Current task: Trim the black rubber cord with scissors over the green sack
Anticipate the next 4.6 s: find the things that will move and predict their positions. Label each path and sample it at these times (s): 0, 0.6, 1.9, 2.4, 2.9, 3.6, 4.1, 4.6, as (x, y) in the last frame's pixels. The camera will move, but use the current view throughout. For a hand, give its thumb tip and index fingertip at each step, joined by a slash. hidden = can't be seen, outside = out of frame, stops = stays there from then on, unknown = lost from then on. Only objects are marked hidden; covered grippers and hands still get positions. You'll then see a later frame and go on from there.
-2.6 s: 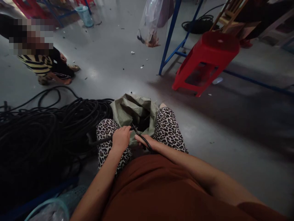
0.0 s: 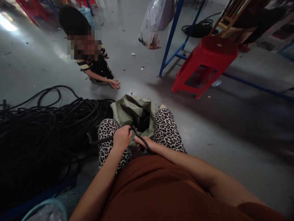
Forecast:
black-handled scissors: (140, 138) (141, 137) hidden (142, 137) (143, 136) (147, 132) (148, 131) (150, 129)
black rubber cord: (108, 139) (109, 139) (110, 138) (111, 137) (111, 138) (119, 105) (126, 74) (138, 130)

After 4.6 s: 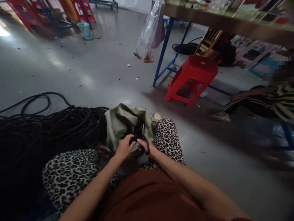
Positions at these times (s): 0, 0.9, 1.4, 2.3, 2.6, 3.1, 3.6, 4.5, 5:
black-handled scissors: (145, 138) (146, 143) (141, 147) (138, 147) stops
black rubber cord: (133, 140) (133, 133) (133, 140) (129, 142) stops
left hand: (134, 142)/(134, 136) (130, 135)/(133, 130) (131, 143)/(133, 139) (129, 145)/(130, 142) stops
right hand: (137, 139)/(139, 144) (140, 144)/(142, 148) (137, 148)/(139, 153) (133, 149)/(136, 154) (133, 149)/(136, 154) (131, 151)/(136, 156) stops

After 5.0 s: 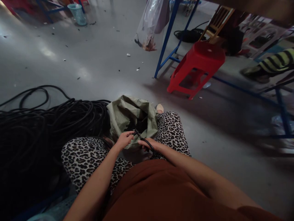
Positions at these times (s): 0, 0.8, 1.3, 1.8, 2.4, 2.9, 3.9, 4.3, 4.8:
right hand: (137, 142)/(143, 148) (138, 141)/(143, 146) (138, 141)/(145, 146) (138, 141)/(145, 147) (139, 143)/(146, 148) (140, 136)/(145, 144) (138, 140)/(141, 147) stops

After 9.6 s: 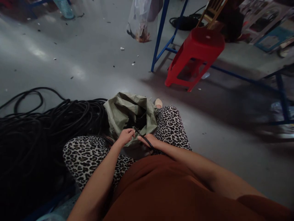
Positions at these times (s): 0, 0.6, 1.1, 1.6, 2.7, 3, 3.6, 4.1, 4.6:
left hand: (136, 131)/(136, 133) (135, 131)/(135, 132) (135, 130)/(135, 133) (135, 132)/(134, 136) (133, 129)/(131, 129) (134, 130)/(132, 129) (134, 131)/(134, 129) (134, 134)/(135, 132) (134, 134)/(136, 133)

